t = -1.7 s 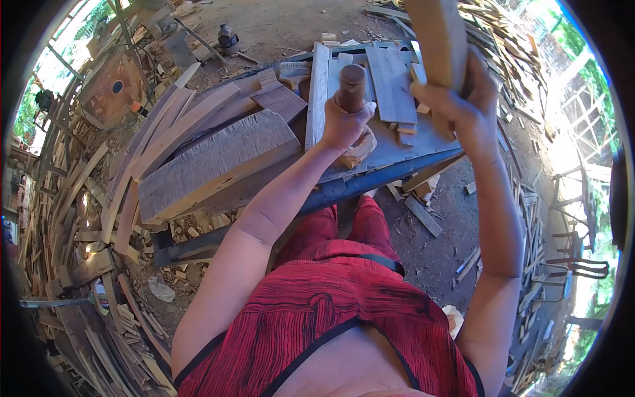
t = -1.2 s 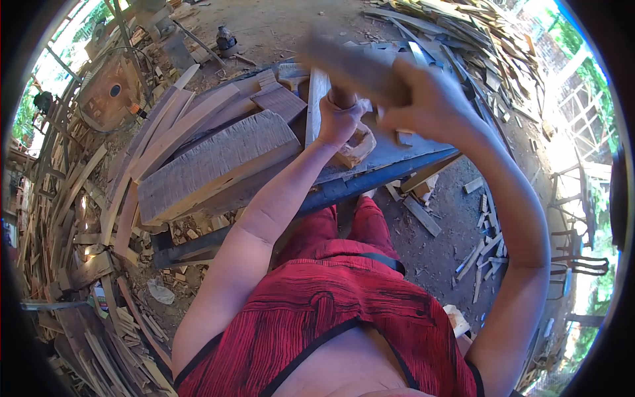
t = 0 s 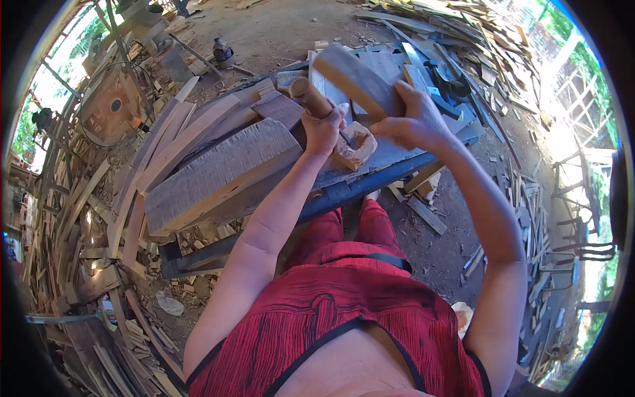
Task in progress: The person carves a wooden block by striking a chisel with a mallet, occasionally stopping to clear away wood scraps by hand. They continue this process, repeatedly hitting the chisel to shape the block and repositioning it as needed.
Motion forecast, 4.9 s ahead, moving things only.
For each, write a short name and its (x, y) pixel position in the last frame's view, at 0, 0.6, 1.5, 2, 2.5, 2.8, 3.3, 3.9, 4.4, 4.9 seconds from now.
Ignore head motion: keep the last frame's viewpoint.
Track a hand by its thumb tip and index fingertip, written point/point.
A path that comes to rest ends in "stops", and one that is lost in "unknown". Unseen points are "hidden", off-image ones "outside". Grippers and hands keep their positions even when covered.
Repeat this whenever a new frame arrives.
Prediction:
wooden-handled chisel: (319, 106) (332, 96) (336, 110) (333, 106) (319, 117) (305, 113) (343, 99) (355, 107) (350, 104) (349, 107)
rectangular wooden mallet block: (363, 86) (385, 163) (335, 84) (330, 51) (337, 102) (382, 150) (382, 156) (404, 87) (419, 52) (415, 69)
left hand: (343, 106)/(336, 109) (354, 96)/(344, 103) (358, 108)/(352, 103) (352, 113)/(351, 103) (342, 106)/(334, 107) (330, 106)/(321, 109) (369, 104)/(359, 109) (379, 110)/(370, 105) (370, 114)/(365, 110) (370, 110)/(364, 111)
right hand: (378, 132)/(390, 113) (378, 185)/(382, 174) (362, 118)/(372, 87) (367, 100)/(379, 65) (367, 133)/(378, 106) (377, 172)/(385, 164) (373, 180)/(386, 174) (404, 131)/(417, 112) (411, 106)/(420, 77) (401, 109)/(411, 79)

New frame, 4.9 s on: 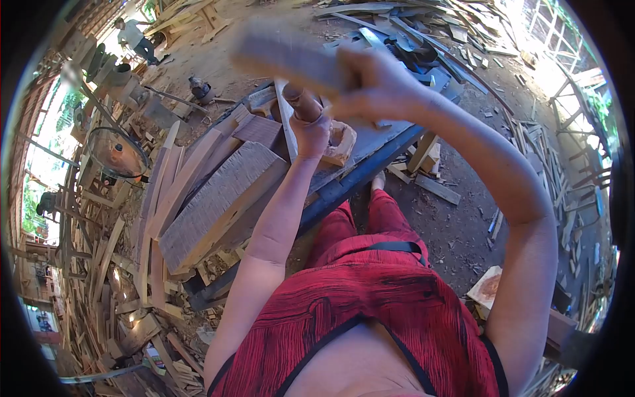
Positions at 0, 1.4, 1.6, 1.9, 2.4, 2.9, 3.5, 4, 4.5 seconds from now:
wooden-handled chisel: (308, 110) (257, 141) stops
rectangular wooden mallet block: (298, 62) (368, 130) stops
hollowed carved wooden block: (337, 143) (337, 143) (337, 143) (331, 141) (343, 151) (460, 153) (434, 134) (331, 145) (329, 146)
left hand: (328, 106)/(322, 110) (268, 145)/(248, 147) stops
right hand: (330, 98)/(339, 65) (369, 148)/(381, 127) (353, 156)/(359, 125) (339, 166)/(338, 139) (346, 180)/(352, 151) (481, 157)/(465, 150) (435, 145)/(437, 136) (331, 171)/(336, 141) (323, 167)/(327, 143)

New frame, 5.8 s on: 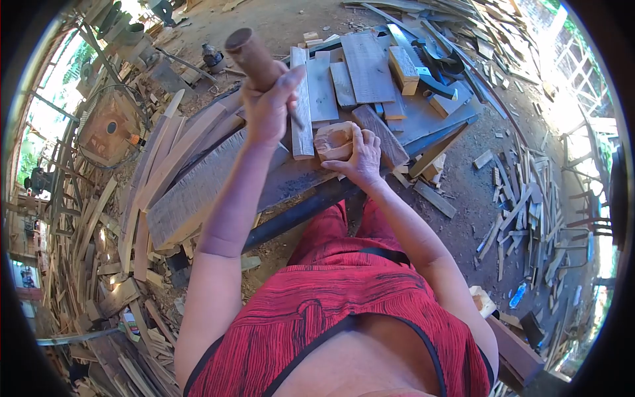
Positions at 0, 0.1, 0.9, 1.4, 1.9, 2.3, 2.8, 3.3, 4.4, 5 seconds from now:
wooden-handled chisel: (267, 77) (295, 76) (353, 86) (360, 87) (379, 93) (376, 93) (376, 93) (377, 99) (328, 94) (300, 102)
rectangular wooden mallet block: (382, 135) (382, 135) (379, 132) (430, 91) (448, 50) (484, 34) (521, 41) (463, 58) (368, 119) (356, 123)
left hand: (300, 73)/(289, 72) (326, 75)/(315, 78) (373, 94)/(362, 94) (377, 100)/(366, 94) (383, 109)/(372, 94) (383, 108)/(372, 94) (386, 109)/(374, 97) (388, 112)/(377, 101) (352, 99)/(342, 94) (329, 97)/(318, 103)
right hand: (327, 165)/(352, 124) (328, 166)/(355, 125) (382, 153)/(397, 122) (439, 126)/(440, 110) (458, 93)/(453, 83) (467, 74)/(470, 71) (508, 74)/(494, 50) (454, 102)/(458, 78) (365, 146)/(376, 133) (348, 146)/(367, 139)

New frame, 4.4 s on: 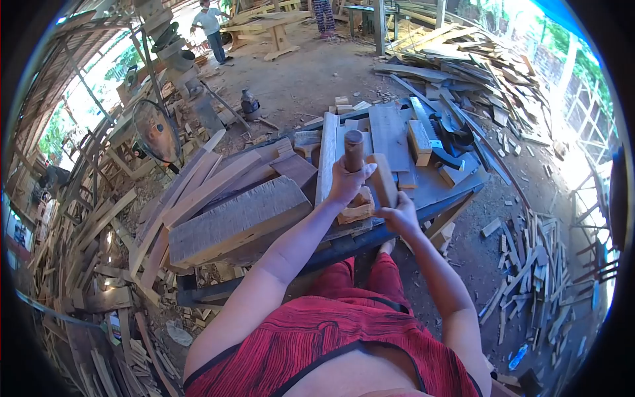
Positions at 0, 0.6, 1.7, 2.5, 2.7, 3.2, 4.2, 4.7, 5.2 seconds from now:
wooden-handled chisel: (353, 161) (330, 164) (312, 157) (326, 162) (328, 169) (335, 170) (338, 169) stops
left hand: (372, 167)/(365, 162) (354, 164)/(344, 167) (332, 150)/(325, 154) (347, 158)/(338, 162) (352, 166)/(341, 169) (360, 168)/(348, 172) stops
right hand: (378, 208)/(389, 198) (364, 207)/(381, 203) stops

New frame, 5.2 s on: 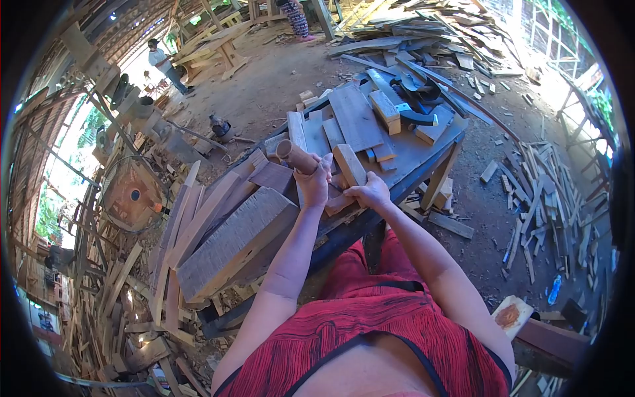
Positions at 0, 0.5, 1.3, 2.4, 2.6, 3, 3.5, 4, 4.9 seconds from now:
wooden-handled chisel: (306, 164) (306, 164) (299, 151) (308, 150) (317, 151) (318, 154) (319, 160) (294, 163) (297, 158)
rectangular wooden mallet block: (351, 170) (352, 169) (352, 169) (354, 163) (343, 107) (330, 89) (322, 144) (346, 171) (350, 169)
left hand: (329, 156)/(319, 162) (330, 156)/(319, 162) (325, 154)/(314, 155) (331, 150)/(323, 156) (338, 155)/(330, 156) (339, 157)/(331, 157) (338, 159)/(330, 159) (316, 156)/(309, 164) (320, 150)/(309, 157)
right hand: (348, 192)/(365, 183) (348, 192)/(365, 184) (348, 192)/(366, 184) (353, 186)/(365, 175) (345, 146)/(357, 129) (345, 140)/(358, 112) (342, 175)/(348, 140) (344, 196)/(363, 182) (346, 191)/(365, 182)

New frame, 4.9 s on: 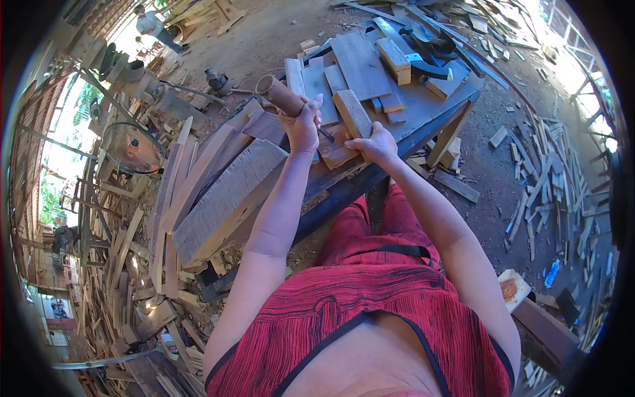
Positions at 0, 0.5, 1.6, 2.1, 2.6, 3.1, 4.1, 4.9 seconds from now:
wooden-handled chisel: (293, 106) (291, 99) (313, 98) (280, 116) (285, 101) (295, 102) (301, 103) (292, 103)
rectangular wooden mallet block: (354, 119) (351, 92) (334, 73) (355, 126) (353, 127) (354, 127) (308, 77) (347, 124)
hollowed carved wooden block: (336, 146) (340, 149) (340, 149) (334, 147) (334, 149) (333, 148) (326, 153) (326, 153)
left hand: (320, 97)/(306, 104) (315, 98)/(308, 105) (330, 109)/(320, 95) (297, 102)/(289, 109) (311, 97)/(302, 103) (323, 101)/(315, 107) (326, 105)/(317, 113) (320, 104)/(310, 109)
right hand: (349, 144)/(371, 134) (356, 120)/(365, 109) (360, 103)/(363, 72) (351, 151)/(368, 143) (350, 153)/(369, 145) (350, 153)/(370, 144) (334, 104)/(344, 78) (347, 150)/(367, 138)

